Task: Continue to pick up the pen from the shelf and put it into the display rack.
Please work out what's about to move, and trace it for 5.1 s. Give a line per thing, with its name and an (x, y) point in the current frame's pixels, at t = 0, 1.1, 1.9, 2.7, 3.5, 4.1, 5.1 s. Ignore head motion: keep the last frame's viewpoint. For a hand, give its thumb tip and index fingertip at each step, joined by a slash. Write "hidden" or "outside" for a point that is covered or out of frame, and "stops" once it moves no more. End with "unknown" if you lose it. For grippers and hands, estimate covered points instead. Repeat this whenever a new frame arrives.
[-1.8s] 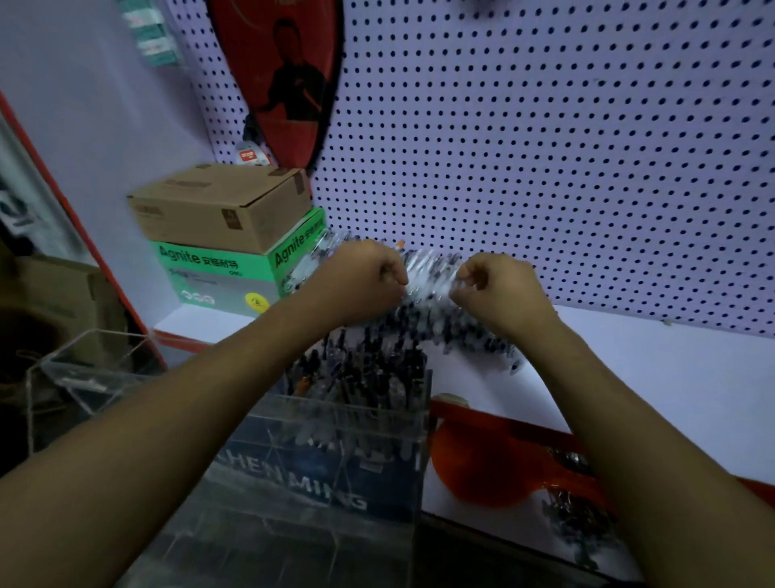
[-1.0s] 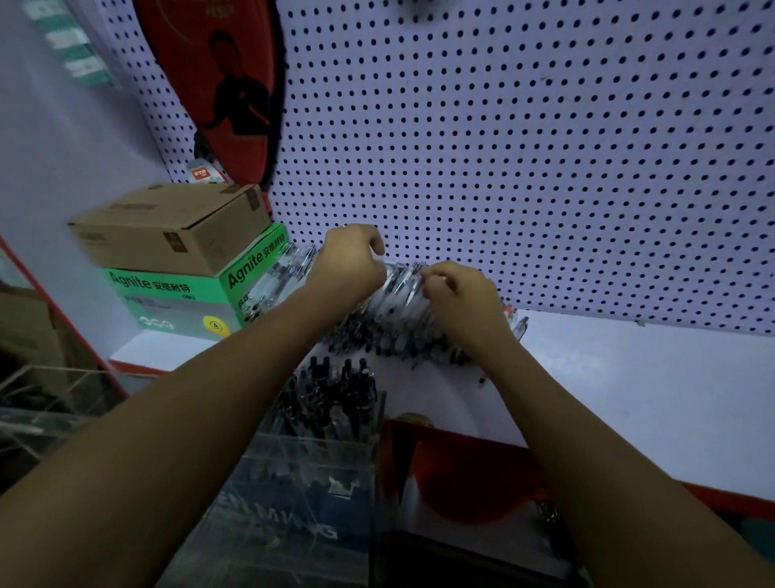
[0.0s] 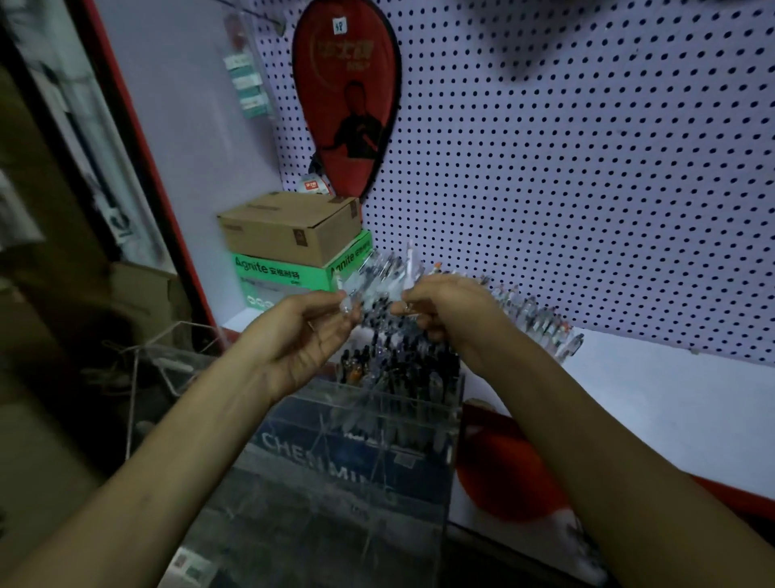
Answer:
clear white pen: (344, 297) (327, 366) (328, 379) (324, 386) stops
clear white pen: (411, 278) (361, 298) (347, 353) hidden hidden hidden hidden
left hand: (346, 299)/(355, 295) (330, 367)/(316, 373) (322, 360)/(321, 365) (292, 355)/(323, 342) (339, 277)/(360, 267) (344, 265)/(357, 252) (341, 277)/(350, 274)
right hand: (405, 297)/(417, 302) (344, 327)/(365, 332) (333, 328)/(351, 327) (359, 315)/(359, 314) (439, 288)/(433, 295) (425, 305)/(433, 294) (403, 260)/(398, 259)

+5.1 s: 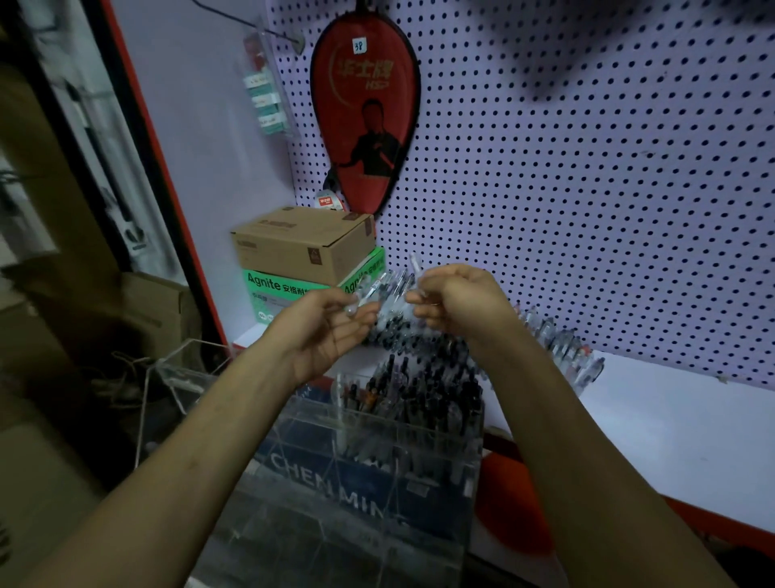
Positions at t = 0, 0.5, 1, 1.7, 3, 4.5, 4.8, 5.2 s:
clear pen with black clip: (367, 296) (286, 328) (325, 367) (350, 396) hidden hidden hidden hidden
white gel pen: (419, 279) (417, 301) (392, 324) (380, 351) (352, 377) hidden hidden hidden
left hand: (359, 301)/(368, 297) (318, 369)/(316, 367) (341, 392)/(322, 408) (355, 391)/(336, 405) (333, 399)/(339, 366) (351, 394)/(375, 341) (355, 403)/(372, 335) (377, 395)/(387, 380)
right hand: (423, 284)/(418, 283) (377, 343)/(385, 343) (369, 345)/(383, 352) (364, 331)/(403, 338) (354, 350)/(363, 345) (375, 384)/(374, 356) (389, 384)/(392, 366) (397, 386)/(401, 369)

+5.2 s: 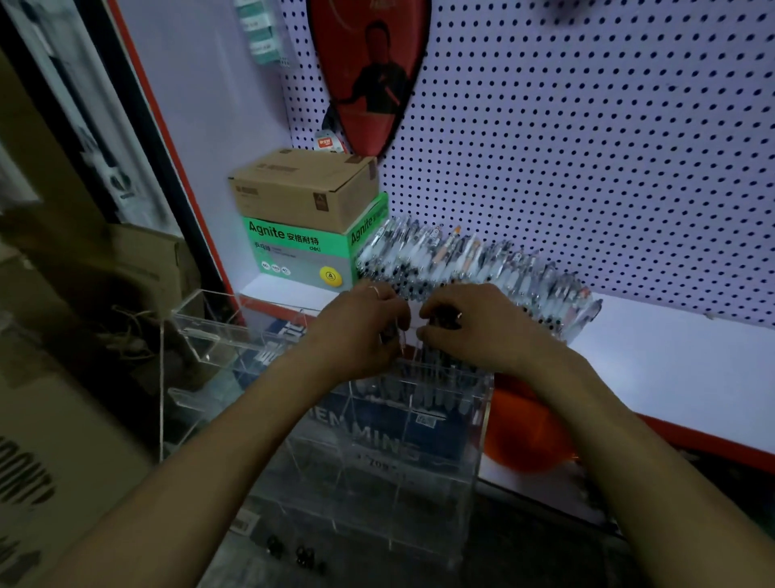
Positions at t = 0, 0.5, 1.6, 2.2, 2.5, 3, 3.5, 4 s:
clear pen with black clip: hidden hidden (495, 249) (468, 214) (417, 273) (343, 262) (384, 319) (393, 333)
clear pen with black clip: hidden hidden (524, 259) (513, 229) (487, 216) (447, 229) (407, 271) (413, 316)
left hand: (394, 336)/(404, 323) (441, 277)/(443, 278) (479, 251)/(487, 241) (436, 211)/(438, 216) (435, 266)/(438, 260) (386, 295)/(371, 316) (389, 305)/(377, 313) (398, 337)/(393, 333)
right hand: (417, 327)/(418, 311) (500, 282)/(496, 282) (523, 258)/(521, 257) (526, 219)/(509, 224) (475, 247)/(479, 244) (428, 292)/(431, 269) (398, 295)/(412, 297) (402, 292)/(421, 293)

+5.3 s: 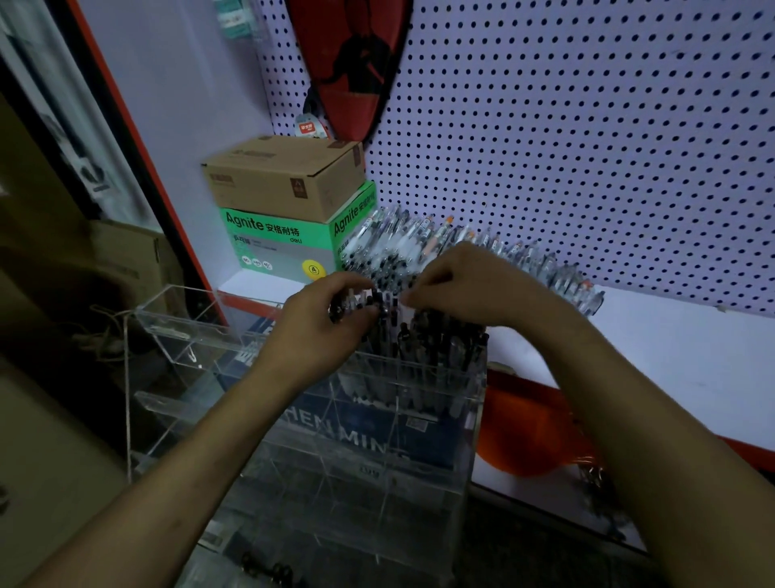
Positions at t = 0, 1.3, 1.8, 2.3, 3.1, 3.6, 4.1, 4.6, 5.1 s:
white gel pen: hidden hidden (451, 216) (391, 219) (353, 275) (308, 266) (352, 307) (379, 320) (377, 326)
clear pen with black clip: hidden hidden (511, 228) (464, 207) (379, 249) (403, 247) (398, 293) (392, 324) (394, 325)
left hand: (375, 304)/(375, 280) (441, 262)/(453, 259) (421, 212)/(431, 212) (363, 223)/(362, 225) (335, 345)/(345, 340) (347, 299)/(334, 319) (374, 329)/(349, 352) (374, 303)/(370, 293) (373, 292)/(372, 281)
right hand: (396, 294)/(417, 312) (463, 270)/(473, 255) (514, 218)/(503, 226) (455, 227)/(457, 228) (393, 286)/(391, 269) (372, 272)/(402, 290) (378, 292)/(412, 303) (373, 313)/(390, 304) (390, 297)/(393, 288)

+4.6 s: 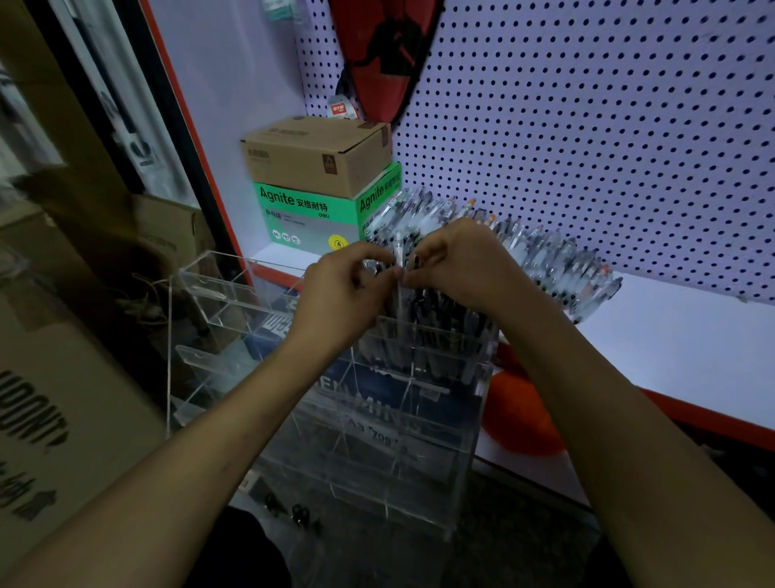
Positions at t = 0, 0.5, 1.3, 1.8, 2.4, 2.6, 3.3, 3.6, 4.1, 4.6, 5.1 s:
left hand: (396, 268)/(392, 260) (395, 259)/(394, 251) (389, 309)/(393, 303) (365, 303)/(369, 252) (353, 300)/(371, 249) (348, 299)/(368, 247) (424, 223)/(431, 223) (419, 250)/(435, 220) (414, 194)/(423, 192) (411, 207)/(418, 208) (418, 215)/(409, 216)
right hand: (394, 279)/(410, 272) (411, 265)/(414, 258) (421, 271)/(419, 262) (377, 307)/(377, 264) (396, 290)/(388, 258) (396, 293)/(393, 259) (518, 236)/(505, 238) (492, 239)/(486, 234) (424, 251)/(434, 226) (419, 253)/(437, 231) (448, 201)/(450, 201)

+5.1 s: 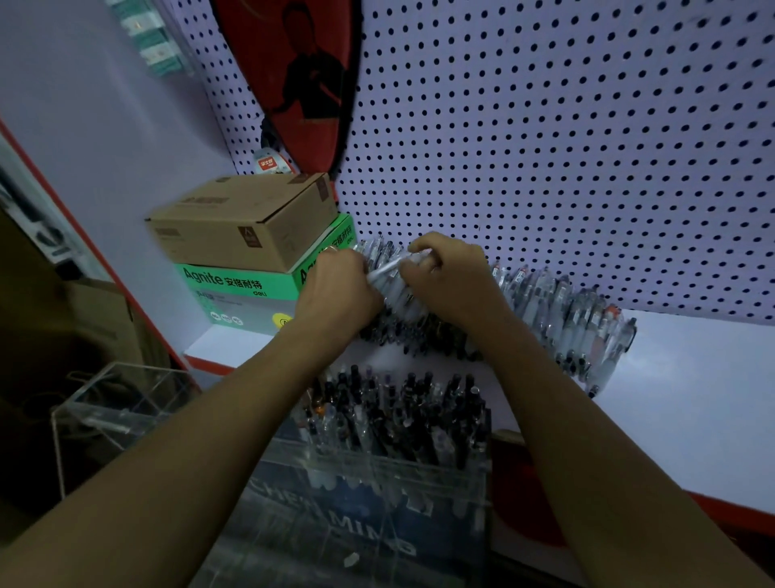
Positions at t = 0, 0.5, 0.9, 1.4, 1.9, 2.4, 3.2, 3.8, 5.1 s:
white gel pen: (390, 268) (391, 261) (382, 254) (323, 368) (289, 358) (240, 365) (272, 386) (305, 422) (295, 443)
clear pen with black clip: hidden (439, 239) (445, 235) (385, 258) (363, 255) (371, 321) (317, 374) (321, 422) hidden
left hand: (374, 278)/(363, 278) (367, 266)/(355, 270) (333, 243)/(340, 252) (236, 447)/(234, 446) (290, 441)/(291, 432) (286, 400)/(274, 420) (281, 382)/(270, 381) (297, 431)/(283, 439) (292, 413)/(282, 388)
right hand: (406, 258)/(410, 256) (447, 231)/(435, 243) (447, 263)/(438, 266) (388, 313)/(372, 327) (344, 346)/(357, 360) (332, 376)/(358, 403) (294, 377)/(327, 395) (307, 373)/(333, 368) (325, 405)/(331, 371)

